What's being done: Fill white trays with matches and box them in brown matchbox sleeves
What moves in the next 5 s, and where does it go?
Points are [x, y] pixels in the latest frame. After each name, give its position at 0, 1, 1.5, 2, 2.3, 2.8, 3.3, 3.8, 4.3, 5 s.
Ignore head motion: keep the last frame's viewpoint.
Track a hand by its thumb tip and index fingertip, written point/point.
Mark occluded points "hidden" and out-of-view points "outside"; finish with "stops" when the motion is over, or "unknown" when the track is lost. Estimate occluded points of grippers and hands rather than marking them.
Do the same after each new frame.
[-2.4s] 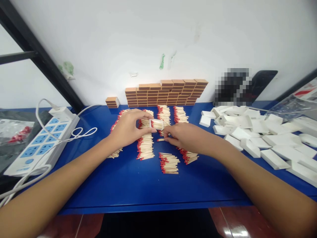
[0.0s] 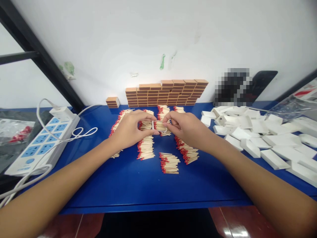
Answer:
small pinch of red-tipped matches: hidden hidden hidden [165, 138] [163, 138] [164, 134] [163, 134] [163, 133] [161, 121] [160, 122]
left hand: [160, 133]/[156, 121] [158, 125]/[153, 112] [158, 126]/[154, 113] [158, 127]/[154, 113] [159, 127]/[154, 113] [158, 128]/[154, 114] [157, 128]/[154, 115] [155, 128]/[153, 115] [158, 131]/[157, 117] [160, 131]/[158, 117]
right hand: [165, 124]/[165, 125] [168, 132]/[169, 134] [169, 135]/[170, 137] [170, 136]/[169, 138] [168, 137]/[169, 139] [167, 134]/[169, 137] [167, 133]/[169, 136] [166, 132]/[168, 134] [168, 122]/[168, 123] [166, 123]/[166, 124]

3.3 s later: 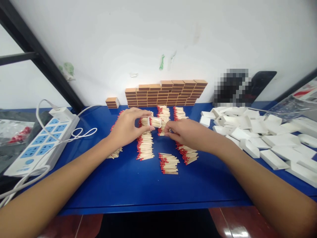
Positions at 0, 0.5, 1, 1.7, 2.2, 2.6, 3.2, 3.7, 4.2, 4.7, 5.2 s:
small pinch of red-tipped matches: [163, 134] [162, 133] [161, 122] [159, 122] hidden hidden hidden hidden hidden hidden hidden
right hand: [166, 133]/[168, 136] [165, 132]/[168, 135] [168, 122]/[168, 124] [165, 124]/[165, 124] [168, 133]/[169, 135] [168, 135]/[170, 138] [169, 138]/[170, 139] [168, 138]/[171, 140] [166, 140]/[169, 140] [167, 139]/[171, 141] [167, 140]/[169, 139]

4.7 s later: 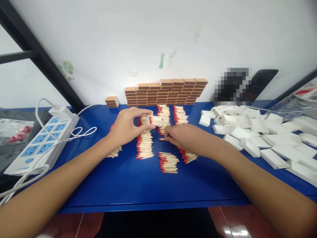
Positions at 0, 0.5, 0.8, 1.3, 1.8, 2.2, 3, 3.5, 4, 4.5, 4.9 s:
small pinch of red-tipped matches: [163, 139] [163, 140] [163, 140] [159, 121] [160, 123] hidden hidden hidden hidden hidden hidden
left hand: [156, 127]/[152, 114] [156, 127]/[153, 114] [156, 127]/[152, 114] [160, 132]/[155, 116] [162, 134]/[158, 118] [159, 129]/[155, 114] stops
right hand: [166, 138]/[171, 140] [166, 139]/[169, 138] [166, 139]/[170, 141] [166, 122]/[167, 123] [164, 124]/[165, 123] [167, 123]/[168, 125] [167, 135]/[169, 138] [168, 137]/[169, 139] [166, 137]/[169, 139] [167, 140]/[170, 142] [166, 133]/[171, 137]

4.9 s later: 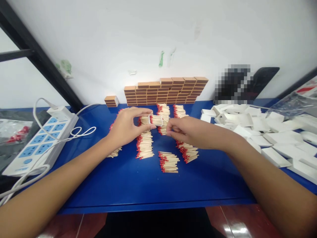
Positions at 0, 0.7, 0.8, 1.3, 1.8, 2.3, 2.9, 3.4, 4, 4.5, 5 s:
small pinch of red-tipped matches: [164, 133] [159, 124] [160, 124] [160, 123] [160, 123] hidden hidden hidden hidden hidden hidden
left hand: [158, 127]/[153, 113] [162, 133]/[157, 116] stops
right hand: [166, 133]/[172, 137] [164, 127]/[165, 128] [164, 126]/[165, 127] [164, 126]/[167, 129] [165, 124]/[169, 128] [165, 125]/[166, 127] [163, 125]/[168, 128] [163, 126]/[167, 128] [165, 124]/[166, 123] [167, 123]/[168, 125] [164, 126]/[167, 128]

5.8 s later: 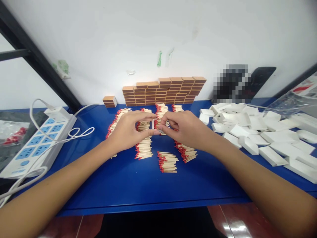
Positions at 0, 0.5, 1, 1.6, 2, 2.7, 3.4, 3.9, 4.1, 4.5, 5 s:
white matchbox tray: [158, 124] [158, 120] [158, 122] [158, 122] [157, 121] [159, 117] [164, 106] [163, 107] [162, 109] [161, 113] [160, 114]
brown matchbox sleeve: [142, 84] [142, 84] [142, 84] [142, 84] [142, 84] [135, 83] [135, 85] [145, 104] [145, 107] [146, 109] [146, 110]
left hand: [161, 133]/[158, 118] [159, 127]/[156, 114] [159, 129]/[158, 117] [157, 131]/[156, 117] [156, 130]/[154, 116] [140, 83]/[136, 80] [137, 90]/[138, 87] [140, 115]/[145, 109] [140, 117]/[144, 110] stops
right hand: [161, 127]/[164, 129] [163, 118]/[165, 116] [160, 116]/[165, 123] [159, 120]/[161, 121] [158, 128]/[157, 121] [161, 122]/[161, 114] [164, 113]/[168, 108] [163, 114]/[169, 109] [162, 116]/[168, 111] [159, 120]/[166, 114] [159, 120]/[164, 113]

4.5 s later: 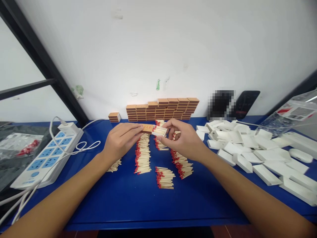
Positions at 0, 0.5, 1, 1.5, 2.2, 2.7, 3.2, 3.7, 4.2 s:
white matchbox tray: [159, 131] [158, 132] [158, 131] [158, 132] [161, 135] [161, 135] [153, 138] hidden hidden
brown matchbox sleeve: [146, 128] [146, 129] [145, 131] [146, 134] [149, 137] [150, 137] [152, 138] [150, 135] [110, 111]
left hand: [141, 135]/[145, 130] [141, 135]/[145, 130] [147, 138]/[144, 124] [147, 143]/[144, 129] [151, 146]/[150, 132] [152, 146]/[150, 132] [154, 145]/[153, 132] [150, 141]/[148, 128] [115, 114]/[109, 111]
right hand: [158, 138]/[163, 132] [157, 138]/[162, 131] [159, 137]/[158, 127] [159, 138]/[158, 128] [157, 136]/[158, 132] [156, 134]/[155, 132] [154, 139]/[155, 124] [154, 138]/[156, 122] [163, 126]/[161, 115]

